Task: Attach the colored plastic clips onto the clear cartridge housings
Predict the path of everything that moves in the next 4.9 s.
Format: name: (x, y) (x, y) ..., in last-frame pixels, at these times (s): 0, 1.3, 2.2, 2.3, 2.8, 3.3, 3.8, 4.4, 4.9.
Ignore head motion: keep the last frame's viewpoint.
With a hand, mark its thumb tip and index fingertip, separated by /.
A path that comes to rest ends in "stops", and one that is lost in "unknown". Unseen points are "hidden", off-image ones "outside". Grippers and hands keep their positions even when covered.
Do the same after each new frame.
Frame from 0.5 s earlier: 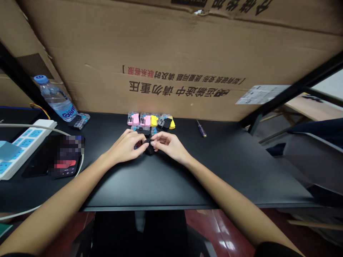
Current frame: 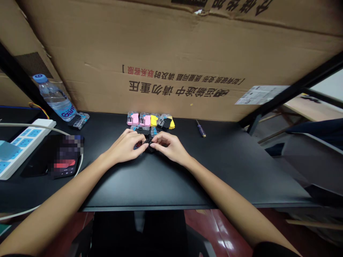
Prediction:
left hand: (148, 145)/(142, 147) (148, 147)/(145, 148) (149, 147)/(145, 148) (149, 147)/(146, 148) (149, 147)/(145, 148) (149, 147)/(148, 147) (149, 147)/(147, 147) (146, 147)/(149, 149) (147, 147)/(150, 148)
right hand: (150, 145)/(154, 143) (152, 142)/(151, 145) (151, 144)/(151, 146) (152, 144)/(151, 145) (153, 144)/(152, 144) (152, 144)/(151, 145) (153, 143)/(151, 144) (174, 140)/(177, 138) (162, 140)/(161, 140)

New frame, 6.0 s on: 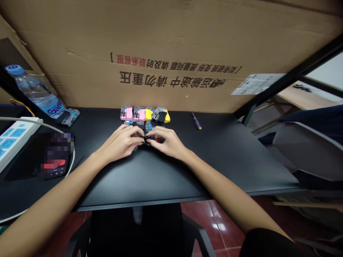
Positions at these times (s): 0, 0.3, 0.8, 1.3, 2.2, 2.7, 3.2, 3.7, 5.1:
left hand: (141, 141)/(145, 144) (141, 141)/(144, 144) (141, 141)/(143, 143) (141, 141)/(144, 143) (143, 143)/(145, 144) (143, 144)/(145, 145) (141, 142)/(145, 143) (139, 136)/(144, 138) (136, 132)/(129, 141)
right hand: (148, 140)/(146, 138) (148, 140)/(145, 138) (148, 141)/(144, 139) (151, 137)/(145, 138) (149, 142)/(145, 141) (150, 141)/(147, 142) (149, 141)/(146, 140) (149, 147)/(146, 129) (149, 140)/(147, 134)

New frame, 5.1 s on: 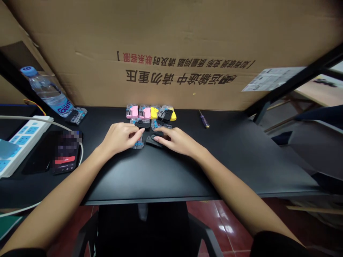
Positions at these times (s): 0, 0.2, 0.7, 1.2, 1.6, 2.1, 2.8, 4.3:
black plastic clip: (154, 141) (153, 138) (157, 139) (159, 140) (163, 135) (167, 129) (165, 122) (156, 128)
clear cartridge housing with blue gears: (138, 143) (140, 143) (141, 144) (143, 143) (143, 141) (143, 144) (142, 123) (149, 124)
left hand: (142, 130)/(135, 139) (143, 135)/(142, 139) (145, 155)/(149, 141) (146, 155)/(148, 139) (150, 147)/(149, 135) (147, 157)/(149, 141) (147, 124)/(144, 129) (149, 128)/(147, 129)
right hand: (155, 138)/(152, 132) (155, 138)/(154, 131) (157, 144)/(151, 134) (158, 145)/(152, 135) (159, 140)/(154, 129) (162, 132)/(158, 123) (164, 120)/(161, 126) (157, 126)/(155, 130)

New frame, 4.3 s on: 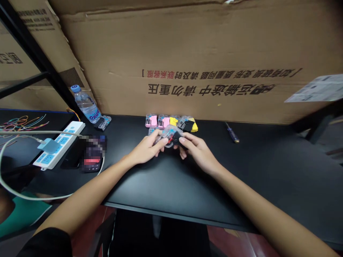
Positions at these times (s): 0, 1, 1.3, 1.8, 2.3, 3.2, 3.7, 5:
black plastic clip: (176, 138) (178, 130) (172, 136) (171, 140) (172, 137) (168, 123) stops
clear cartridge housing with blue gears: (169, 134) (165, 128) (165, 131) (166, 136) (166, 135) (162, 123) stops
clear cartridge with yellow clip: (193, 126) (193, 126) (193, 126) (193, 126) (193, 126) (195, 126) (187, 125) (187, 124)
clear cartridge housing: (183, 136) (183, 136) (183, 136) (183, 136) (183, 136) (181, 136) stops
left hand: (169, 139)/(166, 140) (164, 133)/(160, 138) (171, 143)/(163, 147) (169, 144)/(160, 149) (167, 139)/(158, 153) (157, 139)/(153, 123) (157, 138)/(150, 122) (143, 132)/(142, 124)
right hand: (177, 137)/(175, 141) (183, 134)/(183, 140) (171, 144)/(174, 152) (169, 146)/(170, 156) (173, 142)/(175, 152) (184, 138)/(191, 116) (176, 137)/(182, 119) (191, 131)/(188, 127)

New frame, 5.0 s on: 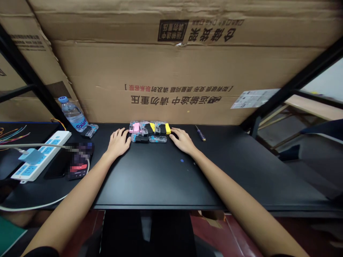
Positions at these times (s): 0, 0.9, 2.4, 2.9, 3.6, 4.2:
left hand: (130, 137)/(129, 131) (131, 137)/(129, 131) (132, 136)/(129, 129) (132, 136)/(129, 129) (101, 122)/(114, 116) (128, 135)/(127, 128)
right hand: (170, 134)/(168, 131) (169, 136)/(168, 131) (169, 136)/(168, 131) (170, 136)/(169, 131) (200, 124)/(184, 120) (176, 134)/(172, 128)

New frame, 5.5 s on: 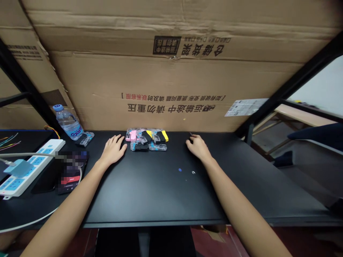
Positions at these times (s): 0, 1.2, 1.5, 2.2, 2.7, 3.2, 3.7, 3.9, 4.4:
clear cartridge with black clip: (139, 147) (142, 148) (142, 147) (143, 150) (143, 148) (145, 150) (144, 153) (145, 155) (146, 155)
left hand: (125, 144)/(124, 137) (137, 150)/(139, 148) (136, 147)/(139, 148) (146, 152)/(147, 149) (143, 149)/(141, 144) (146, 156)/(144, 147) (143, 157)/(143, 150) (144, 158)/(144, 152) (145, 158)/(145, 152)
right hand: (187, 140)/(186, 140) (155, 143)/(156, 132) (163, 137)/(161, 131) (148, 153)/(147, 146) (153, 148)/(153, 144) (149, 156)/(150, 155) (149, 157)/(150, 157) (151, 154)/(149, 155) (151, 153)/(150, 156)

